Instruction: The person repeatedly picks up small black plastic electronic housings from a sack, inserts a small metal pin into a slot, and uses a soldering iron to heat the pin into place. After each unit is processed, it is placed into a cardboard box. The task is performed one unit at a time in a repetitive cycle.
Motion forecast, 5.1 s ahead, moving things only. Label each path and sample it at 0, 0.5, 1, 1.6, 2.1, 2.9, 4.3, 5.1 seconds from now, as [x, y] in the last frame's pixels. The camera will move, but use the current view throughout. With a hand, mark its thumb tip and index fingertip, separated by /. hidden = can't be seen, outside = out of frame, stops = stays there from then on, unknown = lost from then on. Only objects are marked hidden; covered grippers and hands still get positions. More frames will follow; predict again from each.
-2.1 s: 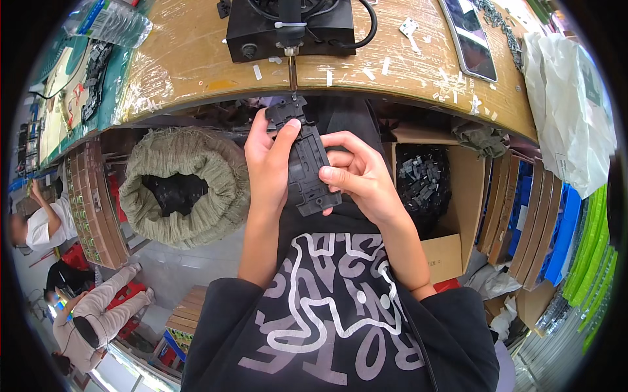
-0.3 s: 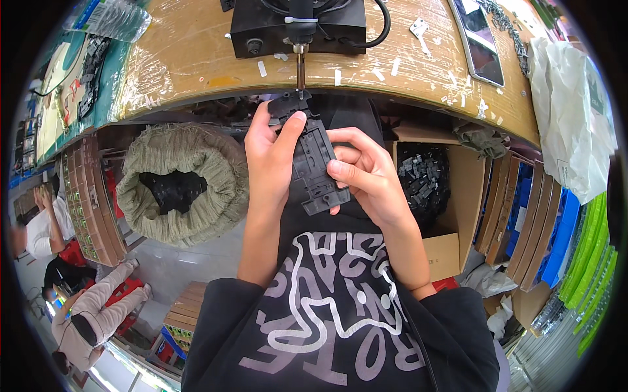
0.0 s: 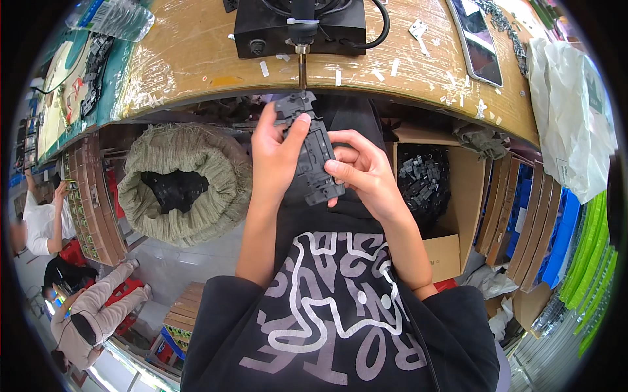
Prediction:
black plastic housing: [311, 150] [429, 175] hidden hidden hidden hidden hidden hidden
black plastic housing: hidden hidden hidden hidden hidden [170, 181] [322, 184] [318, 188]
left hand: [306, 117]/[299, 104] outside outside [213, 179]/[212, 171] [177, 198]/[165, 187] [142, 174]/[152, 184] [300, 200]/[275, 183] [301, 204]/[277, 205]
right hand: [331, 163]/[325, 143] [439, 184]/[433, 185] [518, 112]/[520, 105] [504, 55]/[503, 50] [516, 61]/[513, 53] [515, 64]/[517, 57] [374, 173]/[388, 165] [366, 164]/[364, 153]

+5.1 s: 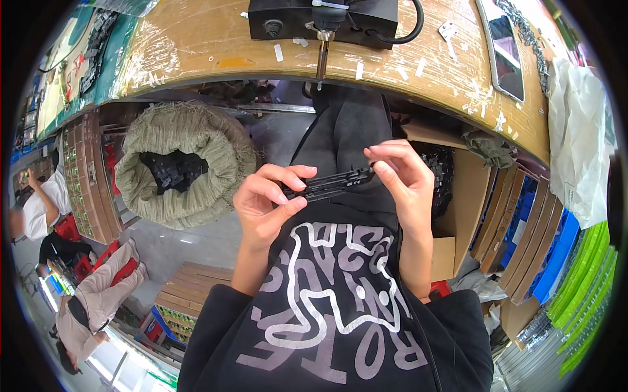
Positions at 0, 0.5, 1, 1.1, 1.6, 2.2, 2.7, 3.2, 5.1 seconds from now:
black plastic housing: [326, 185] [321, 191] [319, 183] [316, 168] [328, 153] [329, 155] [326, 154] stops
small metal pin: [372, 166] [379, 164] [326, 127] hidden hidden hidden hidden hidden hidden
left hand: [306, 201]/[280, 201] [260, 154]/[305, 144] [314, 141]/[320, 133] [308, 126]/[308, 117] [317, 104]/[317, 96] [315, 104]/[313, 96] [315, 103]/[313, 95] [313, 102]/[311, 95] [313, 95]/[309, 88]
right hand: [378, 165]/[377, 153] [376, 165]/[376, 162] [352, 143]/[346, 126] [353, 148]/[344, 136] [355, 175]/[349, 151] [356, 175]/[349, 151] [352, 174]/[346, 150] [352, 168]/[345, 147] [356, 163]/[347, 140]

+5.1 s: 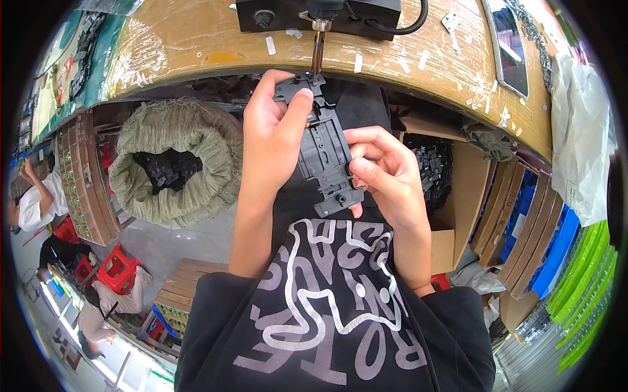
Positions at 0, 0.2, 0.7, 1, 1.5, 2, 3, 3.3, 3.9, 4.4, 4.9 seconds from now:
black plastic housing: [323, 147] [322, 146] [322, 152] [324, 150] [327, 171] [426, 151] hidden hidden hidden hidden hidden
black plastic housing: hidden hidden hidden hidden hidden hidden hidden hidden [232, 169] [353, 188] [350, 204]
left hand: [307, 90]/[304, 82] [308, 92]/[304, 85] [311, 103]/[309, 96] [311, 96]/[306, 88] [324, 133]/[327, 116] [231, 130]/[229, 127] [163, 161]/[151, 167] [159, 160]/[159, 166] [238, 188]/[234, 159] [345, 211]/[346, 184] [338, 221]/[345, 199]
right hand: [355, 162]/[345, 137] [353, 163]/[343, 140] [351, 170]/[342, 148] [354, 169]/[345, 144] [349, 193]/[342, 171] [431, 158]/[433, 153] [529, 45]/[533, 42] [517, 29]/[518, 29] [556, 115]/[557, 107] [399, 179]/[404, 168] [398, 191]/[407, 185]

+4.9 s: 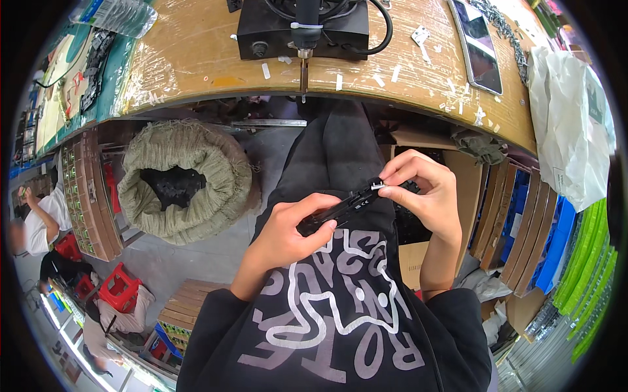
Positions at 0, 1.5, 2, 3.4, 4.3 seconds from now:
black plastic housing: [341, 208] [337, 216] [339, 216] [311, 160] [308, 159]
small metal pin: [378, 186] [370, 196] [373, 198] hidden hidden
left hand: [331, 225]/[337, 204] [321, 230]/[330, 214] [321, 230]/[335, 209] [305, 121]/[301, 110] [300, 118]/[300, 101]
right hand: [384, 192]/[391, 186] [374, 197]/[381, 193] [375, 200]/[376, 191] [326, 174]/[322, 152] [325, 171]/[319, 150]

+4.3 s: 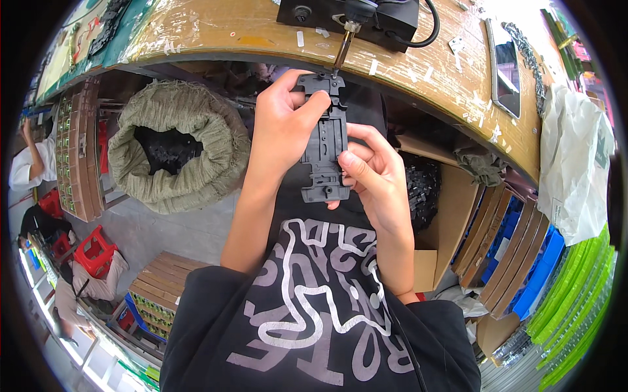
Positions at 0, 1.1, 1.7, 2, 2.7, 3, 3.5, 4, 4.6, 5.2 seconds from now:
black plastic housing: [324, 139] [325, 133] [324, 134] [323, 133] [324, 140] [323, 145] [326, 163] [371, 151] hidden hidden
left hand: [324, 95]/[326, 79] [324, 89]/[325, 71] [324, 91]/[325, 72] [323, 89]/[325, 71] [325, 95]/[323, 81] [322, 102]/[325, 89] [322, 129]/[331, 123] [308, 122]/[310, 134] [172, 143]/[151, 147] [176, 134]/[155, 140]
right hand: [342, 154]/[337, 132] [342, 147]/[335, 124] [340, 149]/[334, 128] [339, 147]/[336, 127] [337, 158]/[335, 135] [337, 164]/[335, 141] [339, 185]/[336, 160] [386, 161]/[376, 154] [436, 198]/[432, 195] [527, 70]/[529, 70]

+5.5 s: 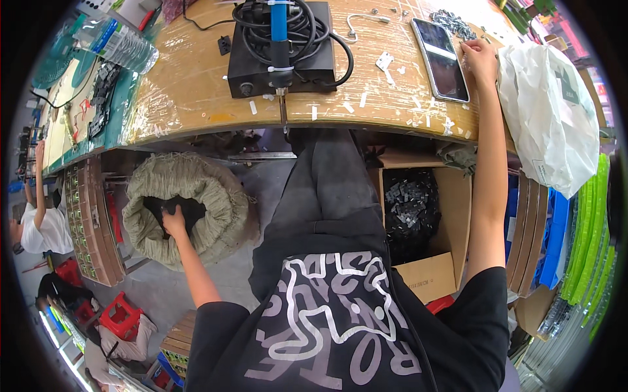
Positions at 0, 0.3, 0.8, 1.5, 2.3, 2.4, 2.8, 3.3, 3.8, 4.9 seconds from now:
black plastic housing: hidden [159, 211] [211, 200] [287, 228] [281, 198] [280, 201] [283, 213] [290, 219] [302, 247] [296, 183]
small metal pin: hidden hidden [397, 139] [329, 193] [334, 192] [337, 190] [337, 190] [339, 193] [343, 207] [287, 130]
left hand: [178, 205]/[163, 209] [164, 212]/[155, 213] [187, 189]/[180, 181] [282, 186]/[323, 191] [280, 201]/[271, 166] [282, 206]/[266, 169] [285, 218]/[270, 193] [292, 229]/[277, 209] [305, 204]/[326, 207] [283, 147]/[285, 143]
right hand: [463, 44]/[466, 45] [485, 67]/[486, 63] [398, 146]/[401, 135] [334, 196]/[337, 187] [338, 197]/[344, 189] [339, 193]/[346, 187] [339, 194]/[347, 188] [341, 195]/[346, 190] [346, 208]/[344, 198] [316, 206]/[312, 181]

